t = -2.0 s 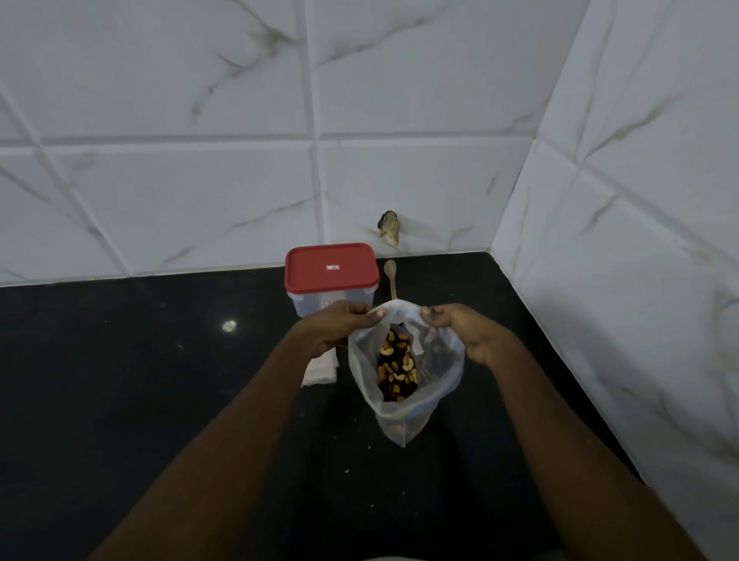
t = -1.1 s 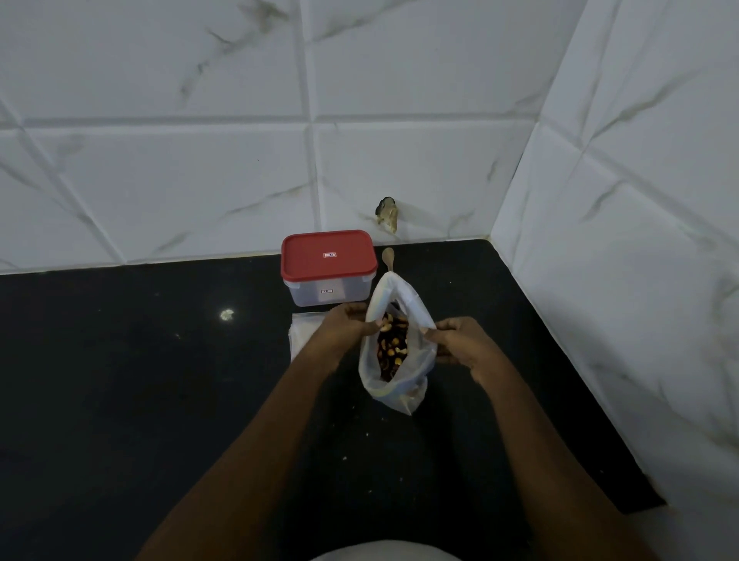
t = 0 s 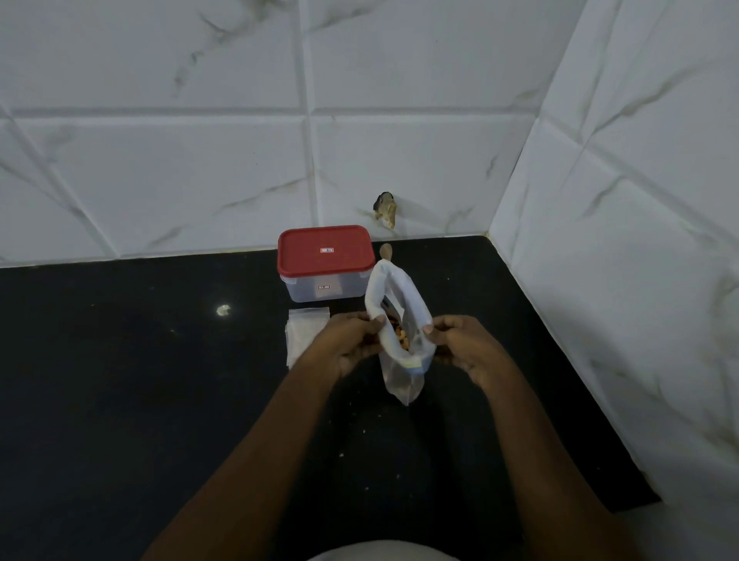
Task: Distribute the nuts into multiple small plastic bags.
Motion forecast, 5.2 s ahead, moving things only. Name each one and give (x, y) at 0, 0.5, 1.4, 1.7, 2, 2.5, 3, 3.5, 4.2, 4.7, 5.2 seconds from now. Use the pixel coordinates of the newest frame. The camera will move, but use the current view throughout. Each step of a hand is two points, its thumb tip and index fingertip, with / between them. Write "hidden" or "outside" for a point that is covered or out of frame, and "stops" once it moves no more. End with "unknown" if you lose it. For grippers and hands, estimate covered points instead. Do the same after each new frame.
large plastic bag of mixed nuts: (401, 332) (394, 328) (391, 340) (392, 342) (393, 346) (394, 348) (395, 353) (395, 348) (399, 338) stops
left hand: (385, 320)/(389, 317) (354, 325)/(364, 315) (368, 292)/(364, 298) (372, 292)/(377, 303) (390, 305)/(385, 295) (379, 294)/(380, 306) (383, 297)/(385, 312) (371, 321)/(379, 302) (376, 316)/(381, 314) (371, 353)/(365, 352) (372, 346)/(376, 341)
right hand: (423, 329)/(417, 327) (439, 334)/(430, 328) (413, 288)/(413, 308) (412, 295)/(403, 303) (394, 308)/(402, 296) (413, 302)/(411, 313) (423, 304)/(410, 314) (430, 324)/(419, 325) (418, 323)/(414, 322) (417, 349)/(426, 353) (427, 356)/(424, 344)

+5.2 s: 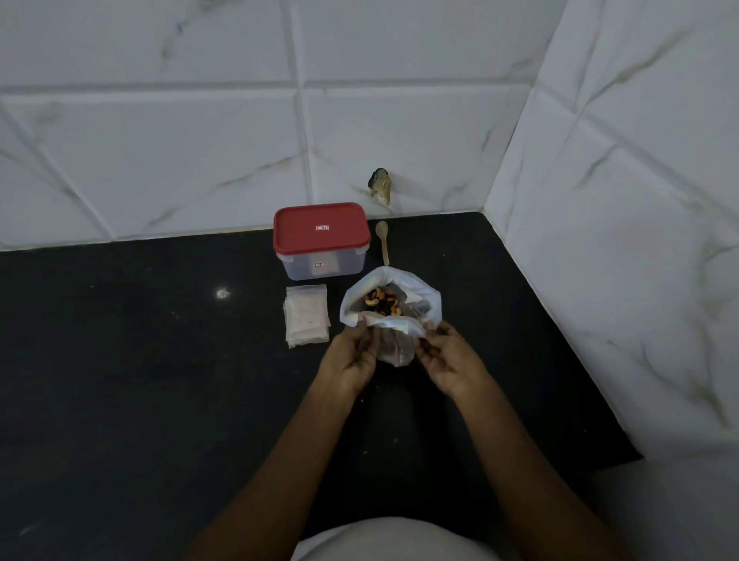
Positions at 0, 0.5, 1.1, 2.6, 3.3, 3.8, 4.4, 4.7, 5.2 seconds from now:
large plastic bag of mixed nuts: (391, 310) (392, 321) (391, 333) (388, 340) (385, 341) (391, 336) (390, 335) (391, 333) (385, 339)
left hand: (368, 320)/(372, 315) (375, 337)/(372, 330) (355, 317)/(364, 342) (374, 280)/(376, 288) (376, 287)/(374, 282) (365, 285)/(369, 283) (366, 282)/(364, 281) (371, 277)/(372, 285) (364, 285)/(369, 294)
right hand: (422, 329)/(419, 317) (427, 330)/(425, 320) (420, 338)/(409, 343) (404, 284)/(396, 290) (390, 287)/(406, 282) (413, 291)/(407, 282) (407, 296)/(413, 284) (395, 286)/(402, 284) (395, 286)/(386, 299)

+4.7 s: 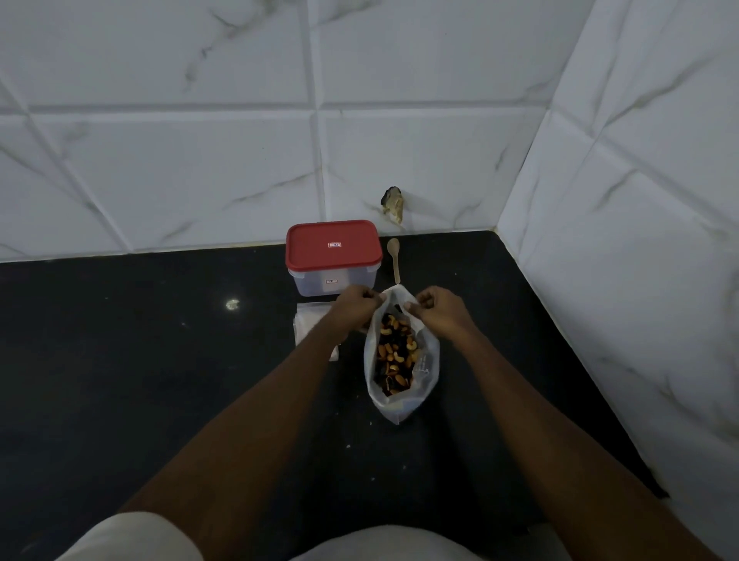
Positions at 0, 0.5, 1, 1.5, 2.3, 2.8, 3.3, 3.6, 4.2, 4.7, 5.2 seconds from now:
large plastic bag of mixed nuts: (401, 353) (395, 358) (396, 341) (396, 339) (391, 327) (392, 336) (392, 335) (394, 351) (393, 353) (392, 358) (394, 359)
left hand: (382, 295)/(383, 302) (375, 303)/(379, 312) (386, 300)/(383, 295) (378, 332)/(376, 331) (369, 345)/(375, 345) (377, 364)/(378, 356) (368, 351)/(377, 346) (372, 362)/(370, 369) (369, 338)/(376, 338) (376, 327)/(365, 323) (377, 320)/(376, 306)
right hand: (406, 305)/(413, 303) (406, 304)/(396, 317) (418, 310)/(413, 311) (414, 330)/(412, 332) (416, 350)/(411, 348) (409, 361)/(411, 356) (430, 355)/(416, 351) (424, 358)/(413, 366) (414, 336)/(404, 328) (403, 325)/(408, 316) (403, 311)/(404, 306)

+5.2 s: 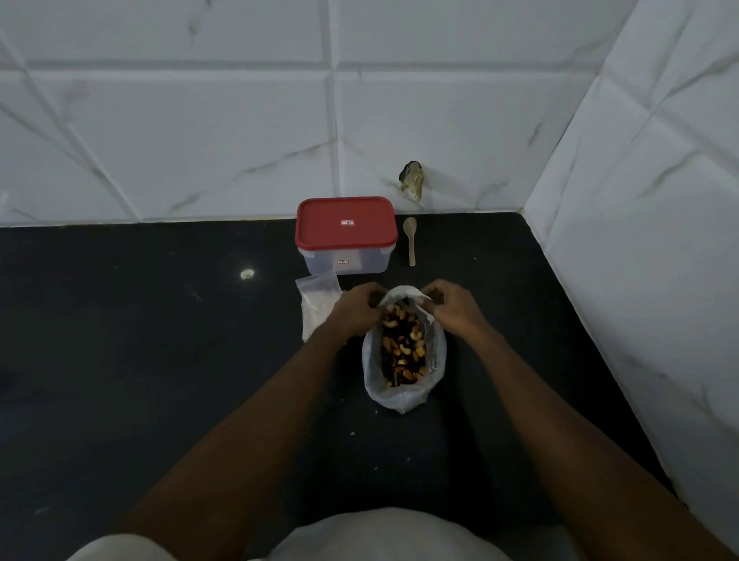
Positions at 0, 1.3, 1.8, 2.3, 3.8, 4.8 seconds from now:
large plastic bag of mixed nuts: (404, 348) (406, 331) (407, 330) (408, 325) (402, 329) (408, 344)
left hand: (389, 306)/(388, 292) (393, 300)/(390, 290) (387, 322)/(386, 320) (385, 348)/(383, 348) (378, 334)/(376, 337) (385, 324)/(391, 322)
right hand: (416, 299)/(418, 293) (431, 317)/(424, 316) (431, 334)/(428, 331) (424, 347)/(424, 348) (435, 350)/(429, 350) (426, 332)/(421, 329)

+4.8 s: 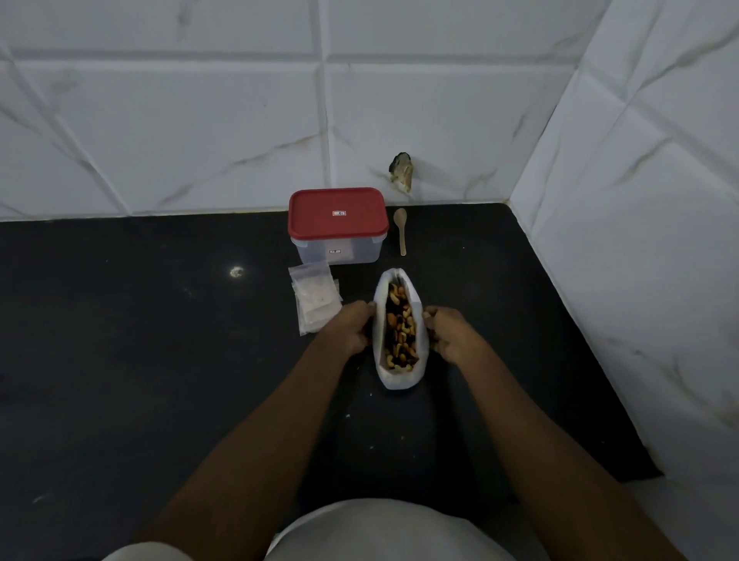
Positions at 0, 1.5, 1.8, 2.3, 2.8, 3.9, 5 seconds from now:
large plastic bag of mixed nuts: (400, 329) (399, 332) (400, 329) (400, 332) (401, 324) (401, 324) (416, 310)
left hand: (378, 310)/(383, 308) (383, 321)/(384, 316) (378, 316)/(375, 309) (377, 305)/(375, 304) (376, 301)/(373, 298) (387, 356)/(372, 326) (380, 257)/(386, 264)
right hand: (417, 316)/(412, 315) (417, 316)/(419, 311) (423, 312)/(424, 311) (411, 297)/(415, 294) (422, 293)/(422, 293) (433, 349)/(431, 346) (434, 264)/(439, 252)

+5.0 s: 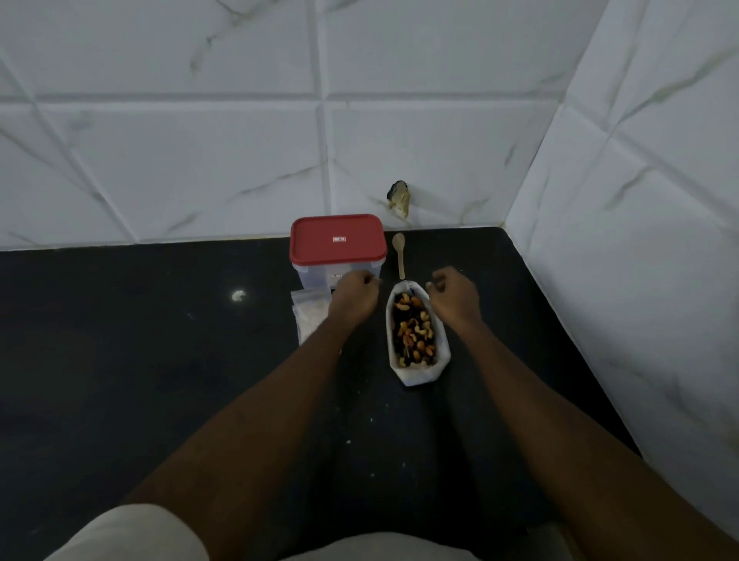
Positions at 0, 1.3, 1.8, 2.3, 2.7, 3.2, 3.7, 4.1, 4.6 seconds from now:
small wooden spoon: (400, 253) (404, 245) (444, 291) (444, 300) (445, 308) (438, 319) (451, 317) stops
small clear zip bag: (313, 311) (313, 311) (320, 305) (333, 301) (367, 325) (363, 327) (378, 325) (373, 322) (374, 321)
left hand: (377, 277)/(383, 284) (354, 268)/(345, 290) (331, 310)/(307, 291) (331, 302)/(324, 273) (364, 321)/(359, 298) (361, 322)/(366, 312) (375, 323)/(377, 310) (374, 313)/(368, 317) (367, 312)/(363, 316)
right hand: (430, 284)/(435, 272) (420, 252)/(420, 253) (467, 278)/(465, 288) (473, 283)/(470, 292) (462, 287)/(462, 298) (463, 307)/(460, 321) (397, 309)/(392, 310) stops

